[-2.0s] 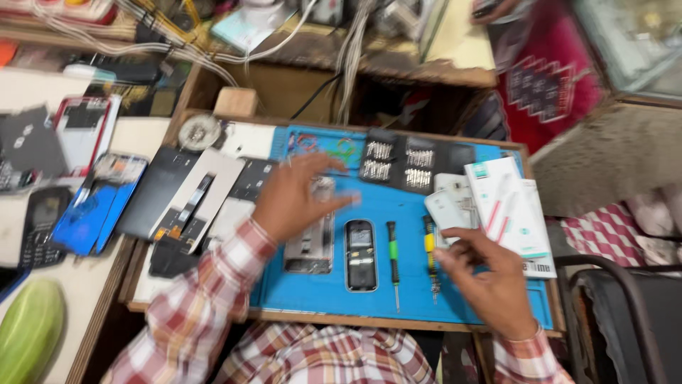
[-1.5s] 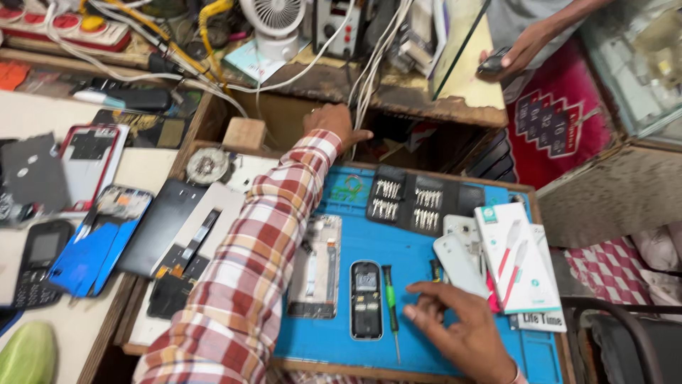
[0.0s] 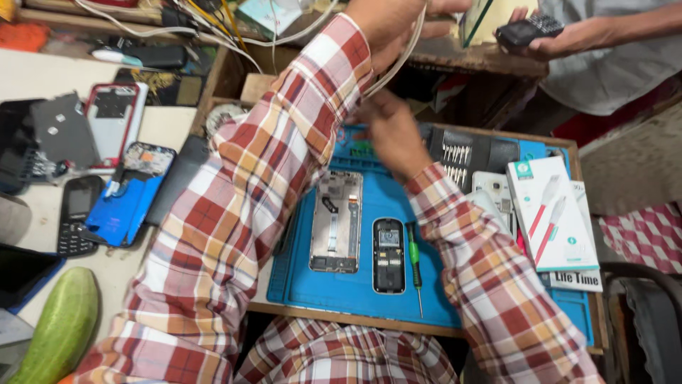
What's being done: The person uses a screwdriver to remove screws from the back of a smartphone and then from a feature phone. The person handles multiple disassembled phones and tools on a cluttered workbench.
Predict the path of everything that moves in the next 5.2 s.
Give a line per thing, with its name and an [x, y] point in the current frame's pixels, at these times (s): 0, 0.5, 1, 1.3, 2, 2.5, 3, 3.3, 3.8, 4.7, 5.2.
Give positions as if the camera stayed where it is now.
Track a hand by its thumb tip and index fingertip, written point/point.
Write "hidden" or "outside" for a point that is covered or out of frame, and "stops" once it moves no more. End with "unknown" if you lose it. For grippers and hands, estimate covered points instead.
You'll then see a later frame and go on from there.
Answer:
white charging cable: [399, 62] [419, 99] [414, 116] [423, 92] [508, 107] [487, 99] [490, 92] [495, 91] [495, 61] [490, 106] [476, 103]
left hand: outside [423, 72]/[437, 85] [332, 38]/[345, 44] [348, 45]/[355, 45] [471, 132]/[485, 101] [446, 96]/[454, 81] [439, 78]/[448, 65] [437, 87]/[446, 69] [382, 3]/outside [387, 82]/[366, 45] [367, 86]/[360, 67]
right hand: [359, 100]/[355, 83] [507, 64]/[472, 64] [457, 150]/[441, 125] [541, 131]/[495, 105] [523, 113]/[496, 92] [517, 111]/[500, 89] [539, 108]/[532, 84] [546, 111]/[535, 87] [615, 70]/[617, 26] [649, 29]/outside [637, 44]/[624, 10]

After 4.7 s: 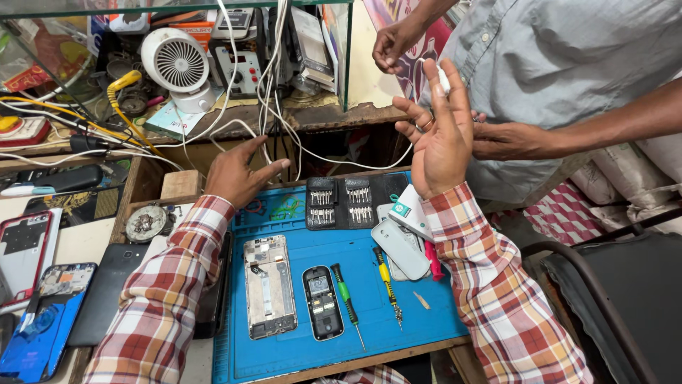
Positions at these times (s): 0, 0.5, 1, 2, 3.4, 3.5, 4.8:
white charging cable: [368, 166] [357, 167] [382, 133] [383, 160] [285, 160] stops
black keypad feature phone: [443, 119] [443, 119] [443, 119] [443, 119] [276, 273] [272, 273] [315, 324]
left hand: [286, 166]/[262, 139] [276, 170]/[267, 155] [273, 171]/[265, 158] [324, 237]/[321, 205] [260, 256]/[275, 237] [257, 255]/[274, 236] [293, 277]/[315, 284]
right hand: [444, 91]/[445, 60] [443, 101]/[430, 79] [417, 137]/[407, 119] [390, 204]/[382, 203] [374, 251]/[379, 245] [377, 250]/[382, 246] [345, 354]/[346, 339]

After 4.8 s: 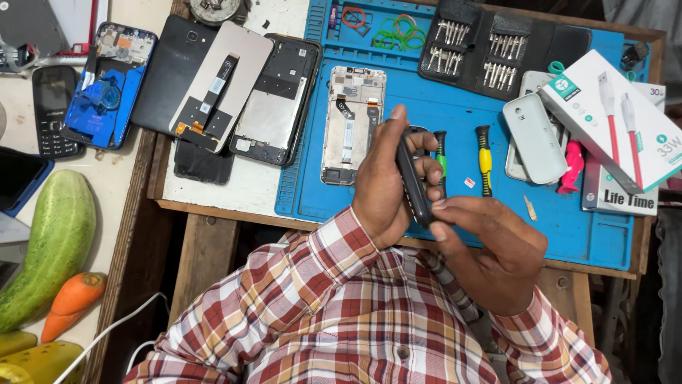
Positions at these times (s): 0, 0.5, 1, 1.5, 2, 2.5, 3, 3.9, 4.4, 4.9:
black keypad feature phone: [413, 179] [410, 179] [409, 185] [413, 200] [420, 197] [417, 212] [415, 224] [421, 239] [405, 224] [392, 200]
black phone back cover: hidden hidden hidden hidden hidden hidden hidden hidden [447, 236] [541, 196]
left hand: [395, 110]/[412, 128] [414, 122]/[409, 121] [426, 136]/[413, 124] [435, 151]/[427, 137] [459, 176]/[450, 148] [439, 211]/[428, 145] [442, 216]/[434, 153] [426, 294]/[432, 194] [406, 267]/[415, 193] [370, 186]/[413, 186]
right hand: [434, 222]/[443, 207] [428, 232]/[434, 216] [430, 235]/[447, 227] [437, 227]/[439, 209] [432, 242]/[457, 167] [435, 244]/[433, 174] [425, 259]/[442, 177] [445, 244]/[449, 206] [474, 228]/[465, 206] [558, 179]/[569, 170]

